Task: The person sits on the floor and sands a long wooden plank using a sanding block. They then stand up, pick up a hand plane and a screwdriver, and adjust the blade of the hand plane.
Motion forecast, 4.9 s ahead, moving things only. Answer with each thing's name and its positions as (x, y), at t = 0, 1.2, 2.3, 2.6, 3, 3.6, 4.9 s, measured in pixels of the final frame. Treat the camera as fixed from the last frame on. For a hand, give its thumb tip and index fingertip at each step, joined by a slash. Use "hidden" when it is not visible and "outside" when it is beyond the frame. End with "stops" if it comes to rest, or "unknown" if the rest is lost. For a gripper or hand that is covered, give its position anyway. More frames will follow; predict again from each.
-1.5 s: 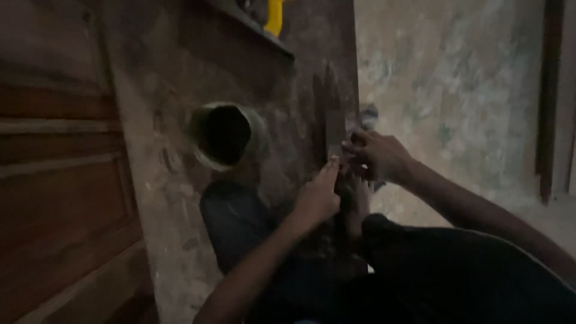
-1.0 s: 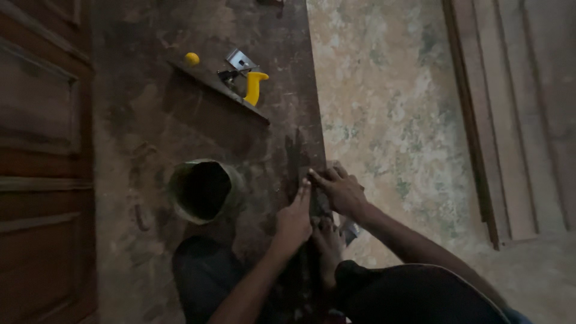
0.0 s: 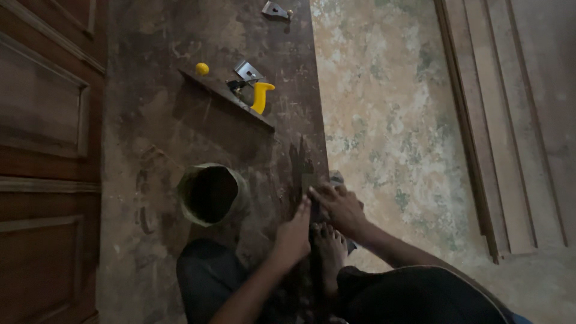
flat metal plane blade: (331, 202) (337, 216) (330, 199) (332, 219) (331, 211) (336, 204) (332, 202)
left hand: (300, 241)/(303, 201) (305, 254)/(310, 214) (321, 239)/(312, 200) (311, 262)/(311, 226) (308, 253)/(316, 216) (304, 248)/(306, 211) (310, 234)/(306, 199)
right hand: (324, 213)/(311, 188) (334, 225)/(315, 204) (324, 210)/(322, 187) (331, 232)/(320, 206) (328, 222)/(315, 195) stops

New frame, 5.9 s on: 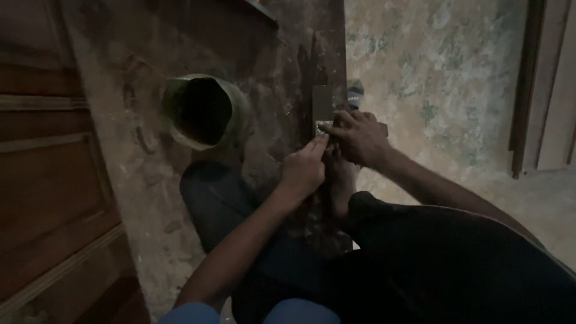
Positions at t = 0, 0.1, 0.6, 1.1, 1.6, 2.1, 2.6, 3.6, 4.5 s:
flat metal plane blade: (347, 130) (344, 126) (340, 122) (336, 106) (338, 125) (344, 115) (342, 126) (341, 130) (340, 130)
left hand: (317, 161)/(325, 131) (318, 159)/(325, 126) (326, 166)/(319, 120) (325, 150)/(316, 102) (315, 161)/(321, 121) (310, 161)/(316, 118) (309, 166)/(314, 124) (306, 172)/(309, 129) (307, 175)/(310, 131)
right hand: (340, 146)/(320, 121) (340, 141)/(326, 111) (336, 139)/(324, 102) (330, 126)/(325, 93) (333, 133)/(324, 112) (334, 143)/(323, 102) (336, 142)/(321, 112) (338, 147)/(318, 116) (337, 151)/(316, 117)

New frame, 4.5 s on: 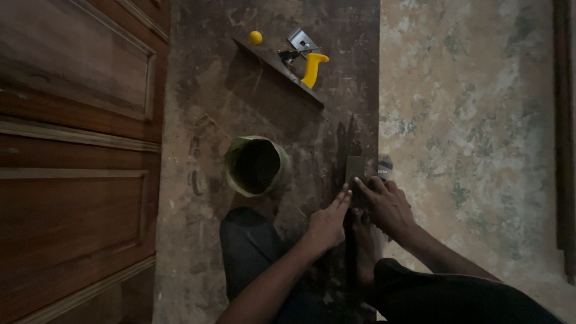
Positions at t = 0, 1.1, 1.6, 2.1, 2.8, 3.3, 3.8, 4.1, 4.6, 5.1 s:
left hand: (339, 228)/(348, 188) (336, 227)/(346, 191) (337, 228)/(347, 190) (337, 239)/(346, 200) (342, 222)/(350, 182) (344, 229)/(350, 187) (341, 226)/(348, 184) (341, 225)/(346, 182) (342, 232)/(348, 194) (341, 229)/(345, 189)
right hand: (370, 212)/(354, 178) (370, 211)/(356, 179) (369, 213)/(356, 179) (376, 211)/(353, 188) (373, 199)/(358, 172) (370, 201)/(358, 173) (372, 200)/(355, 170) (370, 202)/(352, 169) stops

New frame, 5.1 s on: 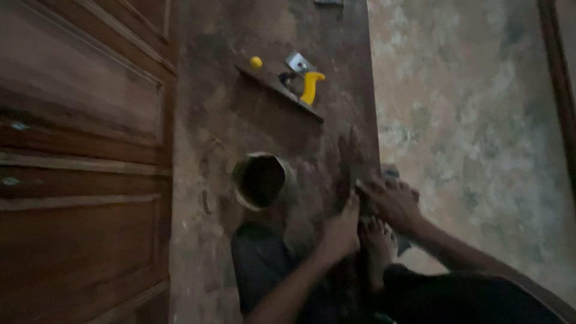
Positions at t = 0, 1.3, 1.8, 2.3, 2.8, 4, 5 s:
flat metal plane blade: (384, 193) (383, 193) (384, 192) (384, 194) (383, 194) (387, 199) (389, 208)
left hand: (353, 237)/(353, 197) (352, 235)/(353, 197) (352, 232)/(351, 194) (353, 237)/(353, 196) (349, 233)/(354, 198) (355, 241)/(354, 201) (355, 244)/(359, 210)
right hand: (377, 211)/(359, 182) (374, 205)/(359, 180) (375, 202)/(358, 178) (375, 208)/(357, 181) (377, 206)/(357, 181) (380, 212)/(360, 186) (385, 221)/(364, 198)

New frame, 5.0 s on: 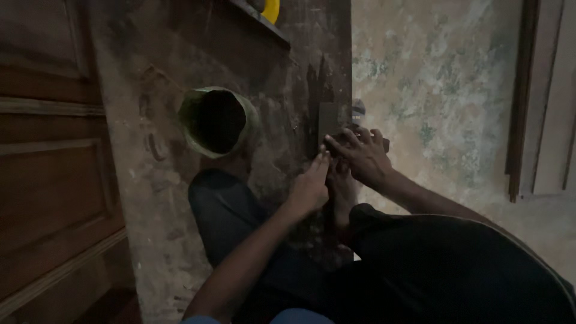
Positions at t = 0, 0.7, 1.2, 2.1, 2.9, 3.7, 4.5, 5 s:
flat metal plane blade: (355, 147) (349, 133) (349, 146) (344, 136) (355, 131) (356, 143) (349, 129) (345, 128)
left hand: (319, 186)/(324, 151) (334, 159)/(331, 125) (342, 180)/(332, 137) (321, 176)/(331, 141) (314, 173)/(321, 137) (318, 182)/(325, 147) (328, 166)/(329, 124) (327, 171)/(324, 129)
right hand: (350, 160)/(328, 138) (341, 138)/(337, 119) (340, 152)/(332, 134) (344, 144)/(334, 115) (347, 142)/(330, 118) (347, 158)/(328, 133) (342, 136)/(337, 113) (342, 137)/(333, 112)

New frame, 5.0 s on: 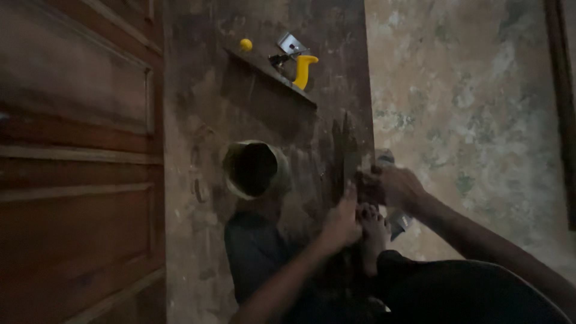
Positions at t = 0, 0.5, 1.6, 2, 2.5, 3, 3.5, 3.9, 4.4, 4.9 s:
flat metal plane blade: (370, 184) (372, 173) (381, 186) (379, 181) (381, 187) (382, 194) (377, 185) (380, 195) (379, 177) (381, 184)
left hand: (353, 224)/(349, 184) (361, 209)/(349, 172) (347, 220)/(350, 184) (344, 216)/(348, 178) (347, 225)/(349, 187) (348, 236)/(349, 196) (354, 227)/(347, 191) (348, 239)/(348, 197) (348, 219)/(349, 182) (350, 223)/(350, 182)
right hand: (367, 192)/(358, 169) (368, 185)/(360, 167) (370, 200)/(355, 173) (373, 192)/(354, 166) (371, 197)/(356, 174) (373, 205)/(353, 181) (366, 198)/(350, 177) (370, 205)/(352, 181) (371, 191)/(353, 170) (371, 196)/(355, 170)

